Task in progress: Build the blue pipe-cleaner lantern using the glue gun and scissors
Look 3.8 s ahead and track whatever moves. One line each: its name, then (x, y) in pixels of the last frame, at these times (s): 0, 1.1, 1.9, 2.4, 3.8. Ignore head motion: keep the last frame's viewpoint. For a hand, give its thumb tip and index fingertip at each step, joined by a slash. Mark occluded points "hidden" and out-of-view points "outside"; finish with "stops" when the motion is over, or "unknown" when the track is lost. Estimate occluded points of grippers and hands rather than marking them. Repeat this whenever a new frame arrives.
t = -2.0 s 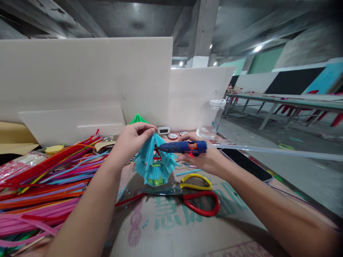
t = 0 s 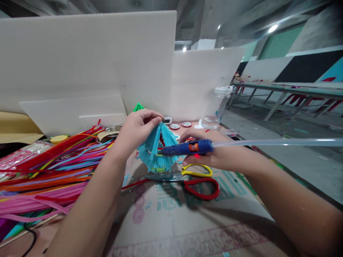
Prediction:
right hand: (182, 163)/(180, 145) (181, 162)/(183, 144) (182, 160)/(181, 142) (181, 158)/(181, 142) (180, 163)/(176, 138)

